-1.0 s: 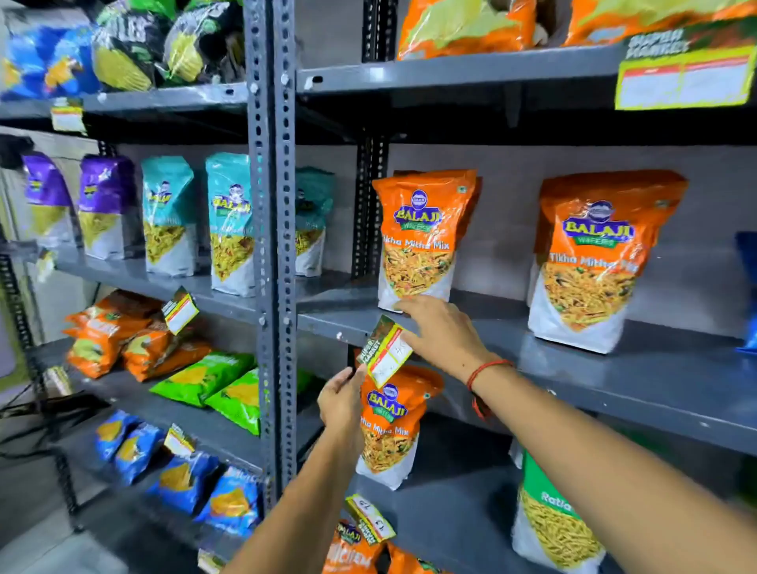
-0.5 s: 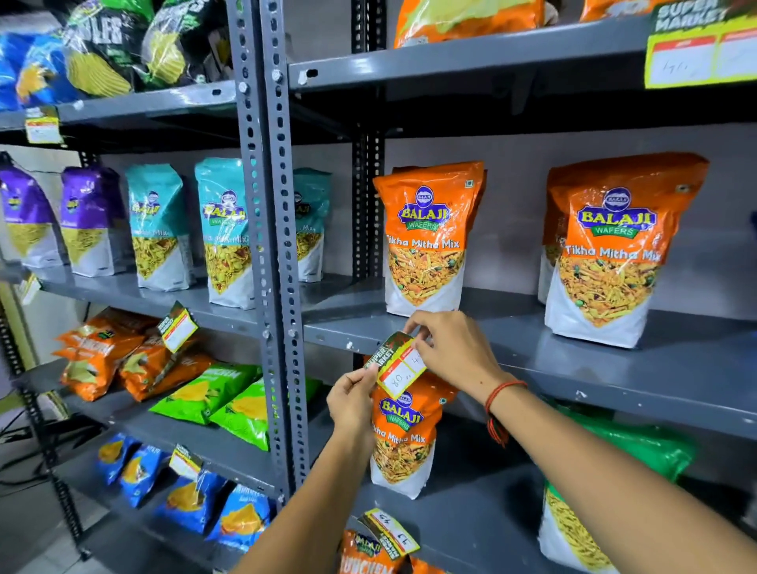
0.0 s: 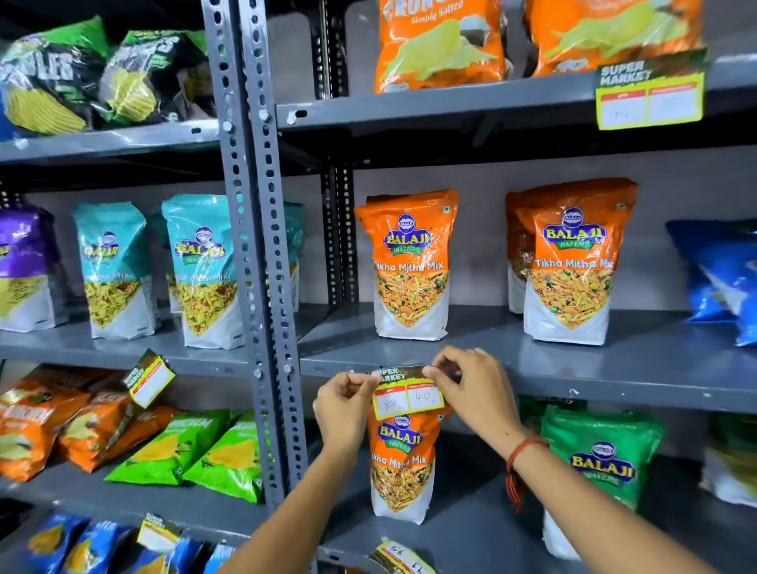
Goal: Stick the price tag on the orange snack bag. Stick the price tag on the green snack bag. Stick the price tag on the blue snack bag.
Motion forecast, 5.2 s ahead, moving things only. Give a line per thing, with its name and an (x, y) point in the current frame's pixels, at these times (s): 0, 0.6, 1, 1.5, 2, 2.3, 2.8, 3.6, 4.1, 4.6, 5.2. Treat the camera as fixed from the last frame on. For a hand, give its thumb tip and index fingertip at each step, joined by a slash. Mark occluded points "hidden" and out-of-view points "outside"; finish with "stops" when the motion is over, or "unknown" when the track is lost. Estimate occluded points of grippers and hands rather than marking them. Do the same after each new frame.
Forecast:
left hand: (377, 377)/(374, 389) (381, 368)/(358, 382) (504, 341)/(490, 332) outside outside outside outside outside outside outside outside
right hand: (425, 369)/(437, 376) (429, 371)/(464, 370) (542, 362)/(556, 371) outside outside outside outside outside outside outside outside

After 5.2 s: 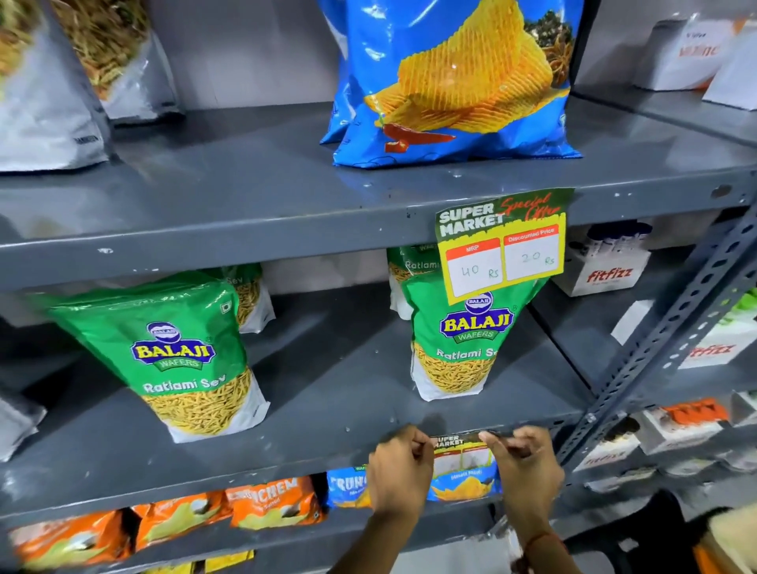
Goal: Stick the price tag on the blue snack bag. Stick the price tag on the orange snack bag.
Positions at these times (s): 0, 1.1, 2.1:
left hand: (424, 435)/(422, 443) outside outside
right hand: (484, 433)/(511, 440) outside outside

